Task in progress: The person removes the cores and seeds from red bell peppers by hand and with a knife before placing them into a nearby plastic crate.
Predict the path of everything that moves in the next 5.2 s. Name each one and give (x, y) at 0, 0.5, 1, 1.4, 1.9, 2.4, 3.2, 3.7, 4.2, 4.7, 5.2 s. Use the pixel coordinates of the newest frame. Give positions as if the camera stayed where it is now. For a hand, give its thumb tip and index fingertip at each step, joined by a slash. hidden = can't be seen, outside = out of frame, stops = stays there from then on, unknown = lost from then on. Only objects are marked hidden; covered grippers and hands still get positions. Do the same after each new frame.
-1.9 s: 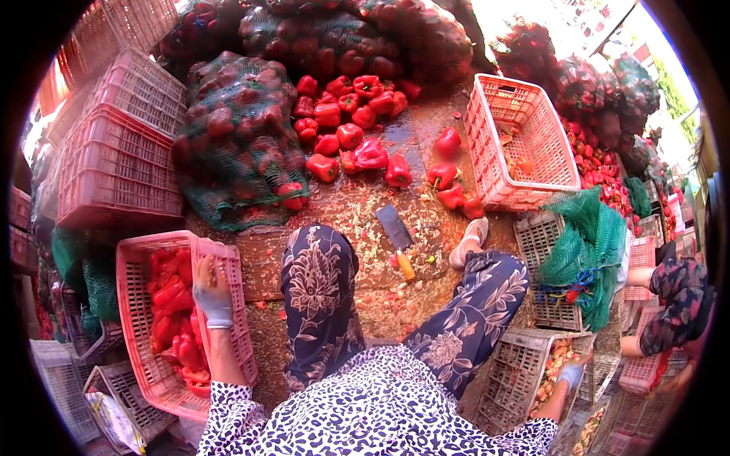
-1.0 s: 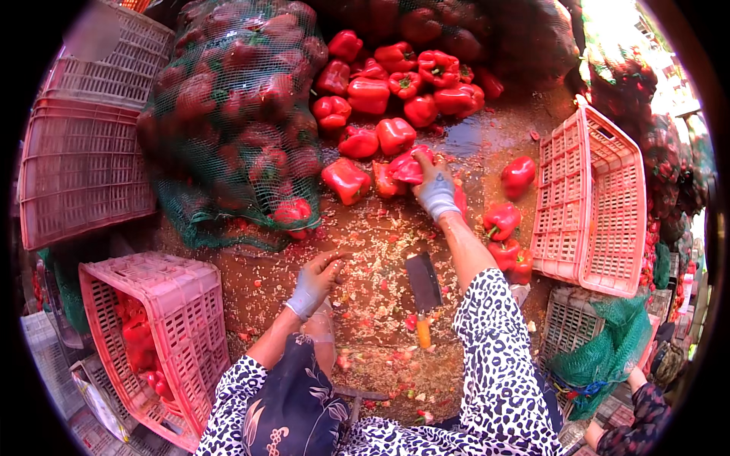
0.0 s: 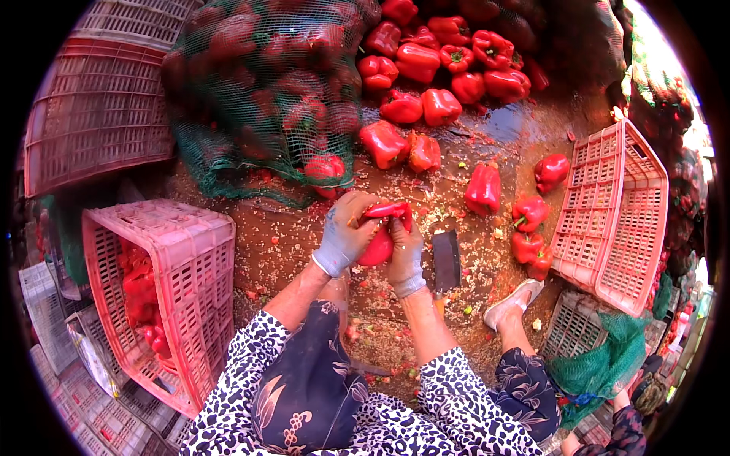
red bell pepper: (379, 231) (374, 235) (347, 216) (338, 212) (350, 224) (360, 251) (182, 314) (115, 305) (154, 323) (117, 332) outside
left hand: (377, 218)/(377, 202) (366, 227)/(373, 205) (329, 187)/(332, 175) (301, 183)/(320, 173) (336, 198)/(348, 198) (345, 186)/(352, 183) (97, 323)/(73, 322) (119, 310)/(107, 296) (164, 327)/(157, 312) (138, 356)/(130, 349) (142, 310)/(138, 306)
right hand: (393, 216)/(392, 203) (388, 215)/(389, 202) (377, 197)/(377, 190) (371, 197)/(384, 185) (349, 254)/(360, 234) (355, 250)/(350, 240) (149, 293)/(156, 247) (101, 310)/(103, 294) (141, 314)/(150, 303) (106, 321)/(116, 332) outside

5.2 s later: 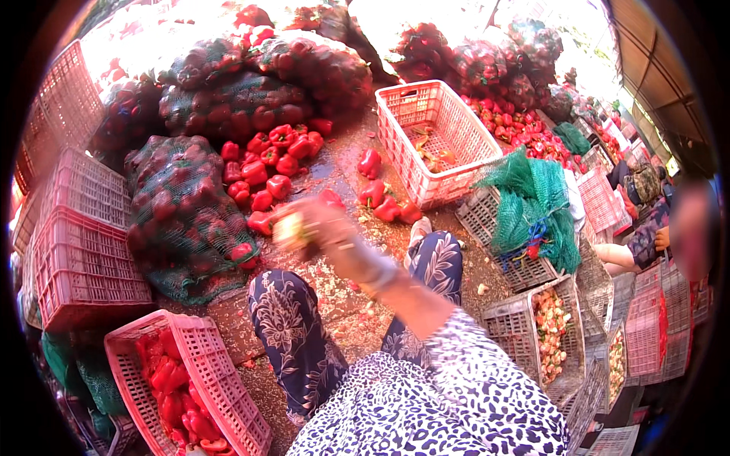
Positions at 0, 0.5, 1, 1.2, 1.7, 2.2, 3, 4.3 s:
red bell pepper: (370, 163) (370, 163) (370, 163) (370, 163) (372, 175) (337, 166) (142, 341) (166, 355)
left hand: (177, 430)/(172, 430) (179, 369)/(171, 363) (182, 349)/(166, 329) (182, 354)/(166, 339) (174, 347)/(156, 334) (189, 329)/(166, 316) (146, 347)/(137, 346) (156, 385)/(155, 374)
right hand: (310, 220)/(290, 222) (563, 304)/(573, 302) (408, 195)/(397, 181) (378, 168)/(367, 165) (375, 166)/(369, 163) (342, 168)/(346, 158) (138, 336)/(135, 316) (147, 323)/(144, 318)

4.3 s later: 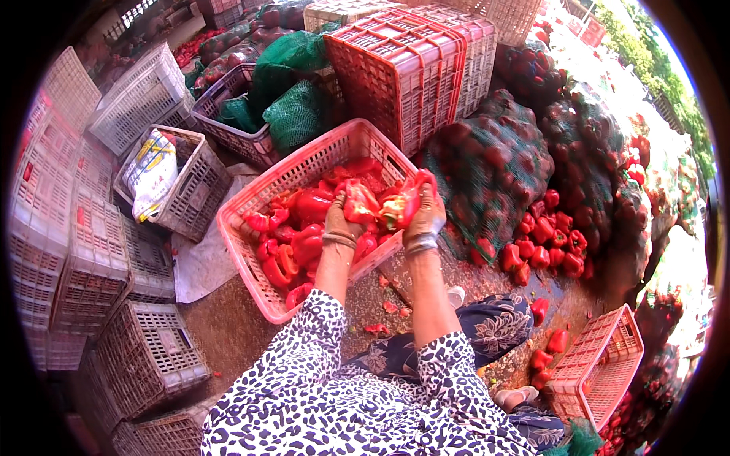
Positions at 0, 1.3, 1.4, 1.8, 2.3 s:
red bell pepper: (382, 204) (342, 218) (343, 216) (358, 228) hidden
left hand: (334, 191)/(345, 188) (325, 207)/(343, 207) (328, 208)/(346, 210) (338, 219)/(356, 221) (354, 205)/(375, 202)
right hand: (422, 184)/(420, 177) (373, 191)/(392, 168) (353, 220)/(367, 198) (364, 222)/(367, 214) (373, 229)/(374, 205)

